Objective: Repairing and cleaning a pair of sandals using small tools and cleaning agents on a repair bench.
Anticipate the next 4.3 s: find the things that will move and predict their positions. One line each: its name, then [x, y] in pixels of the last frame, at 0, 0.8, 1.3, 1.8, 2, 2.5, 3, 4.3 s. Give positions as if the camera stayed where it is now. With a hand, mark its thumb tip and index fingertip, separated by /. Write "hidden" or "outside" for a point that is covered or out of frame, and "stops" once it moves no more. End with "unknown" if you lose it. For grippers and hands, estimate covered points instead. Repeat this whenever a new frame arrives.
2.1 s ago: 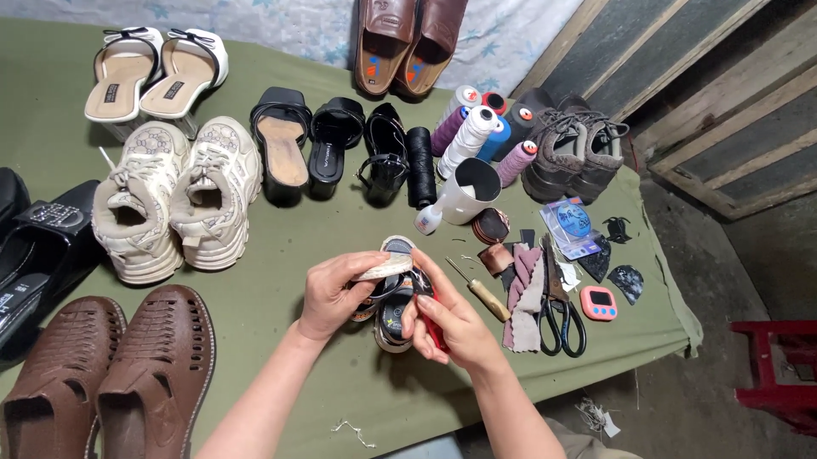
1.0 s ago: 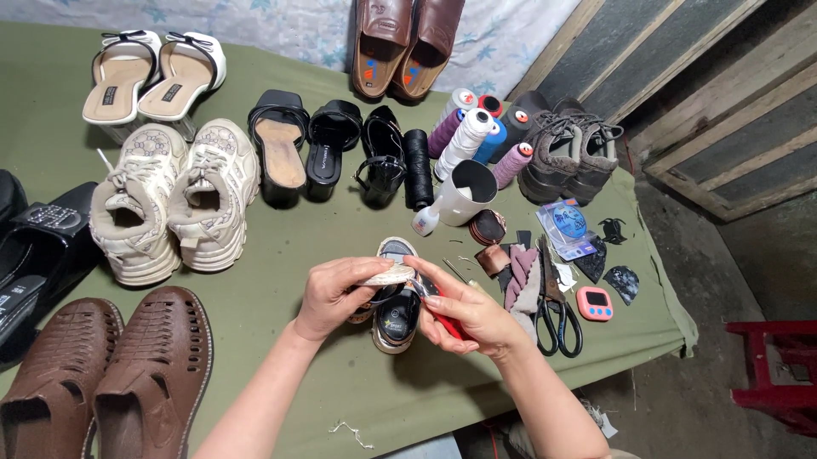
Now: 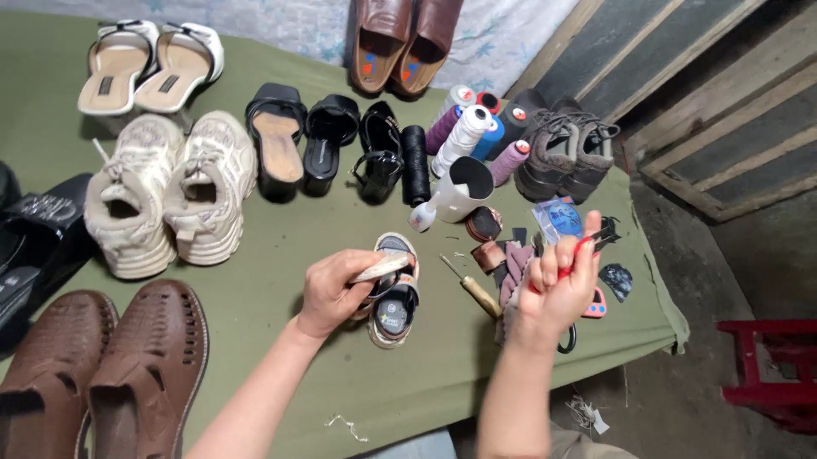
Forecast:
red thread snips: [581, 250] [433, 297] [452, 300] [441, 304] [454, 283] [679, 233] [427, 277] [445, 272]
right hand: [596, 241]/[581, 242] [408, 279]/[411, 286] [422, 291]/[429, 291] [413, 293]/[411, 299] [431, 284]/[425, 283] [669, 250]/[675, 219] [398, 267]/[398, 262] [424, 266]/[428, 250]

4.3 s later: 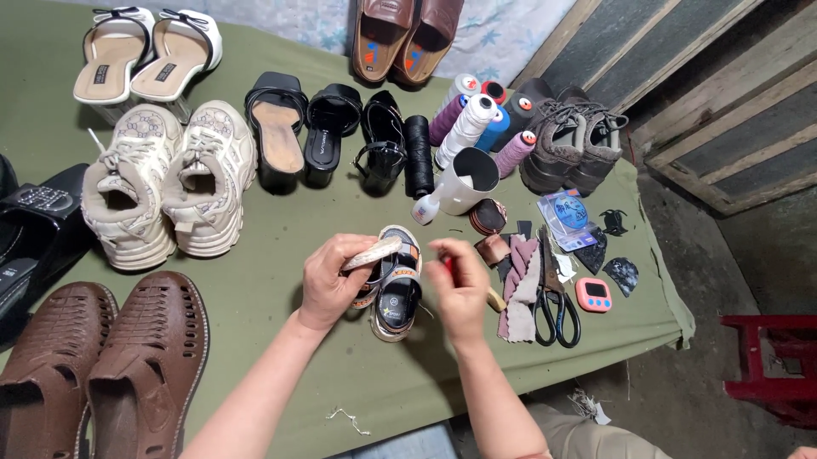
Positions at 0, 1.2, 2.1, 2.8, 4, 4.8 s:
red thread snips: [448, 265] [424, 268] [429, 259] hidden [408, 260] [450, 253]
left hand: [378, 259]/[373, 247] [384, 269]/[382, 255] [377, 268]/[382, 250] [349, 241]/[345, 232] [370, 255]/[366, 245] [364, 253]/[362, 242]
right hand: [426, 259]/[430, 243] [406, 273]/[402, 256] [399, 249]/[400, 248] [448, 255]/[444, 243] [382, 265]/[388, 231] [434, 233]/[428, 247]

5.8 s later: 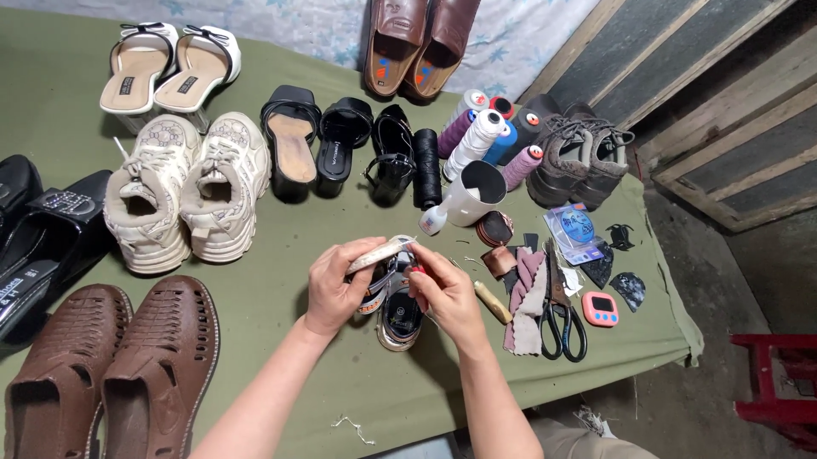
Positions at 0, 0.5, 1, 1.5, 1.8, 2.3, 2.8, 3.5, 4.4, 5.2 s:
red thread snips: [417, 266] [433, 266] [427, 274] [432, 271] [432, 269] [426, 281] [435, 267] [429, 271] [490, 257] [730, 264]
right hand: [415, 271]/[409, 242] [417, 270]/[426, 249] [407, 283]/[412, 259] [423, 280]/[424, 259] [419, 271]/[421, 254] [409, 286]/[412, 264] [401, 271]/[404, 260] [426, 278]/[418, 264] [465, 249]/[461, 249] [737, 271]/[727, 286]

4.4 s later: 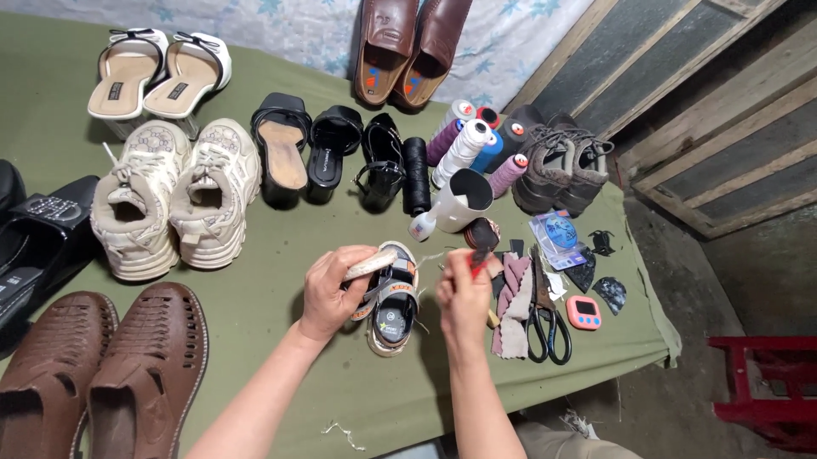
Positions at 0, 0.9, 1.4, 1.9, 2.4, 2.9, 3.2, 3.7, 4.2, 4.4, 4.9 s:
small grey and orange child's sandal: [366, 279] [356, 272] [331, 256] [341, 283] [331, 278] stops
small grey and orange child's sandal: [393, 298] [393, 298] [393, 298] [465, 320] [536, 304] [536, 305] [454, 316] [438, 302] stops
red thread snips: [477, 263] [699, 266] [484, 285] [511, 300] [538, 315] [564, 330] [500, 313] [493, 311] [487, 341] [485, 341] hidden
left hand: [372, 271]/[373, 256] [356, 259]/[358, 246] [287, 225]/[300, 220] [325, 231]/[331, 234] [392, 274]/[376, 243] [508, 446]/[514, 416] [390, 458]/[367, 386] [454, 412]/[465, 389] [452, 425]/[449, 425] [481, 429]/[500, 416] [414, 330]/[422, 317]
right hand: [453, 255]/[450, 255] [705, 272]/[697, 287] [462, 281]/[478, 252] [478, 311]/[469, 299] [490, 311]/[486, 298] [505, 313]/[506, 302] [493, 322]/[478, 304] [479, 311]/[476, 294] [473, 341]/[466, 342] [473, 341]/[465, 341] [714, 326]/[719, 328]

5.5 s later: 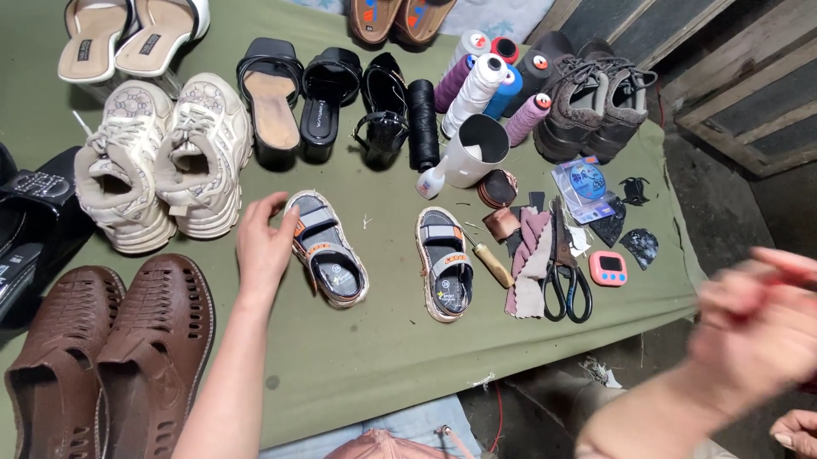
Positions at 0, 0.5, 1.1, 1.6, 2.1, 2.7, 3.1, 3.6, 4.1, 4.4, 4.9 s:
small grey and orange child's sandal: [327, 249] [327, 252] [342, 248] [344, 251] [344, 249] [337, 293] stops
red thread snips: hidden hidden [685, 303] [627, 292] [642, 279] [396, 236] [380, 241] [396, 236] [401, 234] [375, 247] [505, 257]
left hand: [296, 209]/[285, 194] [311, 198]/[311, 195] [315, 189]/[314, 194] [320, 197]/[321, 195] [309, 214]/[299, 177] [346, 232]/[345, 214] [354, 242]/[356, 226] [352, 243]/[350, 223] [351, 244]/[346, 219] [345, 236]/[341, 215] [342, 238]/[341, 221]
right hand: [773, 254]/[738, 232] [624, 282]/[624, 270] [703, 285]/[701, 264] [616, 289]/[632, 285] [630, 274]/[632, 267] [393, 244]/[386, 218] [382, 251]/[379, 229] [403, 247]/[391, 230] [410, 240]/[397, 227] [376, 256]/[375, 232] [444, 263]/[445, 246]

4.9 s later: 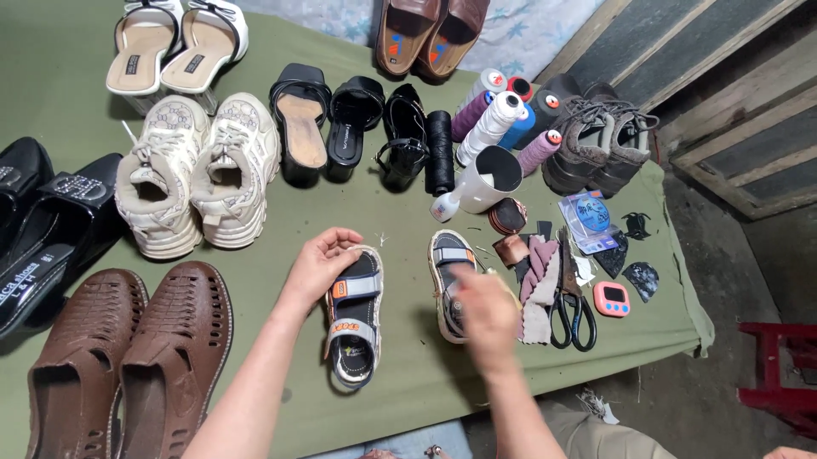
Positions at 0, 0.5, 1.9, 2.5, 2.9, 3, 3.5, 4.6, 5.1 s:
small grey and orange child's sandal: [354, 315] [351, 314] [358, 310] [362, 309] [342, 283] [342, 283] [342, 283] [376, 237] [367, 222]
red thread snips: [520, 284] [614, 298] [634, 302] [402, 236] [400, 246] [460, 290] [513, 297] [469, 275] [469, 275]
left hand: [360, 256]/[361, 240] [359, 258]/[361, 249] [354, 239]/[360, 240] [355, 250]/[353, 229] [317, 233]/[313, 212] [319, 231]/[313, 207] [337, 236]/[320, 234] [355, 239]/[332, 222] [374, 249]/[371, 224]
right hand: [461, 286]/[462, 269] [633, 304]/[628, 299] [637, 304]/[631, 292] [408, 246]/[405, 233] [395, 261]/[401, 250] [445, 304]/[443, 296] [494, 297]/[497, 291] [367, 251]/[365, 240] [374, 270]/[381, 249]

